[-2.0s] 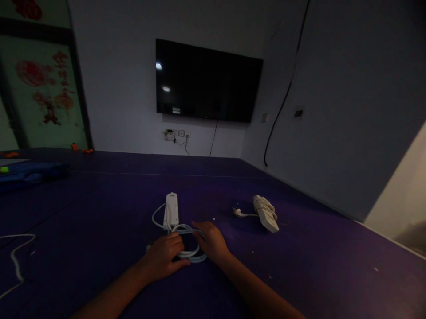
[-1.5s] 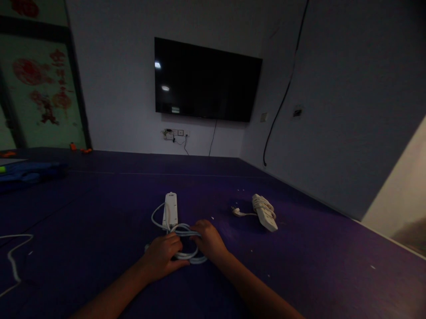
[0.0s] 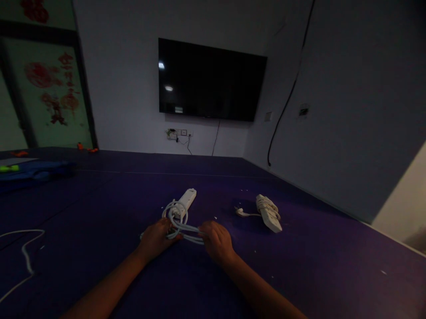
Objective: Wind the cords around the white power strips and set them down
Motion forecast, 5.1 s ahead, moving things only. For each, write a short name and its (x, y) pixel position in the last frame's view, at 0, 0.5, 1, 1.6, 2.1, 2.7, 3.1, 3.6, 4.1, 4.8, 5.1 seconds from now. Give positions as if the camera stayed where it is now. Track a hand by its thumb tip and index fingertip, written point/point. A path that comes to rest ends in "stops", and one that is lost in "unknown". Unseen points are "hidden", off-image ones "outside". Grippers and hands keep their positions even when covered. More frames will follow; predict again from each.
left hand: (179, 236)/(178, 229) (183, 240)/(179, 214) (184, 242)/(184, 226) (179, 235)/(171, 230) (171, 228)/(176, 213) (171, 231)/(178, 224) (168, 232)/(177, 223) (167, 229)/(176, 217) (173, 232)/(179, 215) (184, 241)/(182, 241) (183, 236)/(180, 237)
right hand: (202, 233)/(197, 233) (203, 227)/(201, 226) (189, 242)/(183, 228) (198, 237)/(186, 231) (197, 239)/(183, 232) (187, 250)/(176, 237) (195, 235)/(191, 220) (188, 254)/(190, 223) (213, 221)/(206, 220) (215, 214)/(209, 215) (215, 215)/(214, 206)

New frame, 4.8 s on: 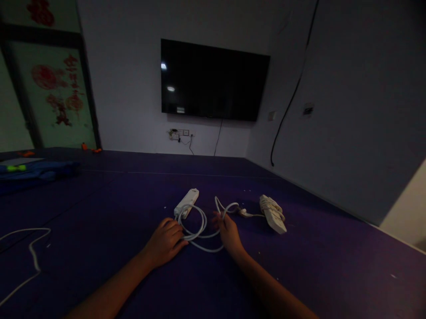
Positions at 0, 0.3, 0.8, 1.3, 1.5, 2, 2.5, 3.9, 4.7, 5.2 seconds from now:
white power strip with blue sockets and cord: (186, 204) (187, 204) (187, 204) (187, 206) (188, 206) (191, 206) (181, 228) (161, 217) (135, 204) (148, 208)
left hand: (187, 241)/(185, 241) (186, 236)/(183, 237) (181, 229)/(180, 228) (188, 240)/(187, 240) (187, 243)/(188, 238) (171, 227)/(176, 213) (185, 236)/(182, 216) (170, 219)/(165, 203) (146, 202)/(127, 194) (156, 211)/(142, 197)
right hand: (219, 214)/(212, 215) (218, 215)/(217, 207) (221, 213)/(224, 225) (202, 237)/(192, 231) (204, 236)/(199, 235) (219, 218)/(215, 226) (216, 216)/(209, 225) (203, 233)/(200, 232) (227, 213)/(223, 219) (239, 212)/(236, 209)

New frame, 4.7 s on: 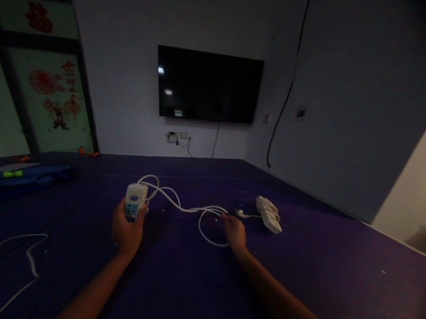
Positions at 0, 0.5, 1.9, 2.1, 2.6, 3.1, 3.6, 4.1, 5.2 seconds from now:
white power strip with blue sockets and cord: (133, 207) (146, 211) (163, 224) (163, 223) (157, 221) (150, 216) (154, 217) (159, 220) (143, 211)
left hand: (144, 206)/(126, 198) (154, 214)/(140, 200) (171, 228)/(168, 211) (171, 227)/(168, 211) (166, 222)/(162, 207) (159, 216)/(153, 203) (164, 219)/(157, 205) (168, 223)/(163, 210) (150, 213)/(134, 202)
right hand: (224, 215)/(220, 221) (235, 213)/(233, 211) (201, 244)/(199, 248) (203, 242)/(200, 246) (208, 230)/(202, 228) (223, 216)/(219, 215) (230, 214)/(224, 214) (198, 234)/(197, 229) (200, 240)/(197, 244)

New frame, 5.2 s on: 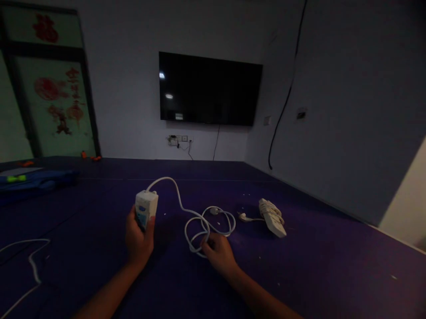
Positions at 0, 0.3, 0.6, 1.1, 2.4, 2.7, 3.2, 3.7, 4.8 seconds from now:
white power strip with blue sockets and cord: (144, 214) (137, 215) (142, 215) (165, 192) (191, 165) (190, 162) (184, 164) (188, 164) (187, 162)
left hand: (152, 217)/(135, 205) (143, 214)/(127, 205) (147, 216)/(132, 205) (167, 199)/(161, 182) (186, 176)/(183, 150) (182, 171)/(174, 150) (177, 171)/(171, 152) stops
right hand: (202, 244)/(200, 249) (197, 247)/(198, 250) (192, 255)/(196, 255) (216, 203)/(215, 192) (207, 160)/(208, 159) (208, 158)/(210, 156) (199, 163)/(202, 151) (200, 165)/(203, 153) (200, 162)/(206, 148)

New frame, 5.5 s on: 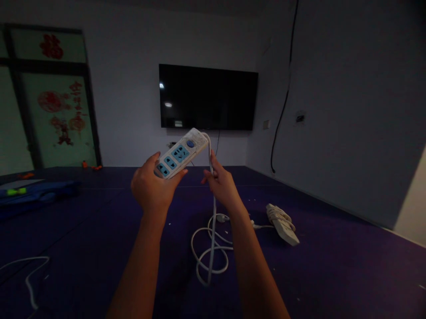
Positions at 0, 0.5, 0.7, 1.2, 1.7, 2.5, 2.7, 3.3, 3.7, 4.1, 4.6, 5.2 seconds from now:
white power strip with blue sockets and cord: (180, 155) (189, 161) (191, 162) (176, 158) (178, 158) (181, 196) (188, 203) (199, 204) (186, 165) (180, 162) (177, 166) (171, 168)
left hand: (183, 170)/(160, 154) (196, 172)/(184, 167) (196, 172)/(186, 168) (184, 163)/(180, 166) (179, 173)/(164, 163) (166, 196)/(177, 186) (171, 205)/(181, 192) (184, 213)/(193, 189) (185, 183)/(174, 164) (179, 176)/(166, 163) (170, 176)/(165, 162) (166, 179)/(160, 165)
right hand: (205, 172)/(209, 151) (206, 171)/(213, 149) (203, 173)/(214, 148) (185, 179)/(190, 155) (184, 185)/(182, 171) (184, 200)/(189, 195) (193, 201)/(195, 195) (202, 189)/(199, 182) (197, 179)/(194, 182) (187, 186)/(180, 182) (193, 196)/(183, 188) (201, 205)/(196, 203)

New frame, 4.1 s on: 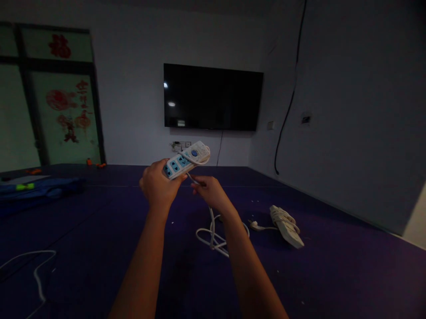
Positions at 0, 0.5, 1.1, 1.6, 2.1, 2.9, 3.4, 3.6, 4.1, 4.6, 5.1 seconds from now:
white power strip with blue sockets and cord: (185, 161) (182, 165) (176, 167) (179, 175) (198, 187) (214, 181) (211, 168) (208, 165) (202, 161) (205, 165) (195, 178)
left hand: (184, 175)/(172, 162) (175, 175)/(171, 161) (171, 177)/(165, 163) (169, 184)/(169, 170) (184, 193)/(191, 177) (205, 196)/(203, 172) (205, 183)/(196, 164) (204, 180)/(194, 163) (199, 177)/(187, 166) (208, 183)/(192, 161) (202, 167)/(201, 172)
right hand: (192, 185)/(185, 181) (197, 195)/(187, 187) (205, 204)/(200, 202) (203, 184)/(193, 180) (215, 169)/(218, 170) (214, 176)/(211, 172) (206, 176)/(205, 171) (205, 178)/(200, 174) (197, 184)/(194, 174) (202, 172)/(201, 175) (196, 174)/(197, 176)

